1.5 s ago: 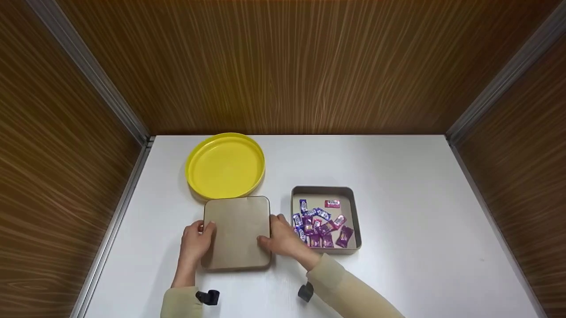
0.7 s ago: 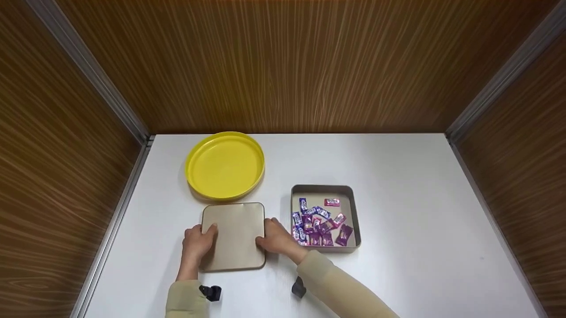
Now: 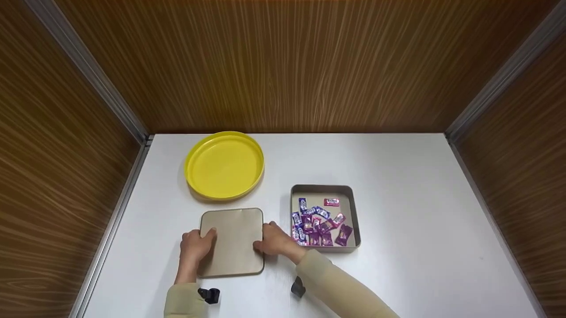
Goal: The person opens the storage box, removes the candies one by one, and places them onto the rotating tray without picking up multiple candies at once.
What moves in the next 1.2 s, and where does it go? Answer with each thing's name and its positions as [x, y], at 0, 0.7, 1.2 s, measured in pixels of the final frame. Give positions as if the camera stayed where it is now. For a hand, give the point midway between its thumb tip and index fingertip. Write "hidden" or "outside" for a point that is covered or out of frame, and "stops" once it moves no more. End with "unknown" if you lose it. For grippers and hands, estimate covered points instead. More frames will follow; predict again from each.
left hand: [212, 229] [209, 227] [213, 218]
right hand: [264, 238] [263, 234] [272, 210]

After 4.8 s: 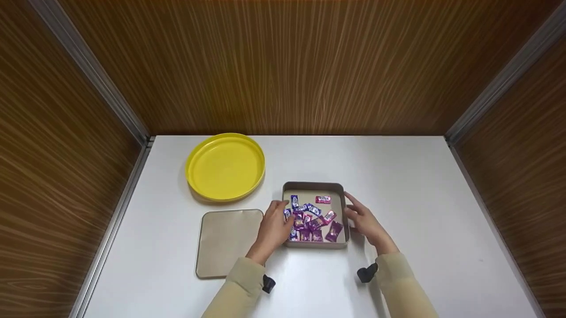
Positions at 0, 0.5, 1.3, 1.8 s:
left hand: [296, 205] [313, 212] [309, 220] [309, 219]

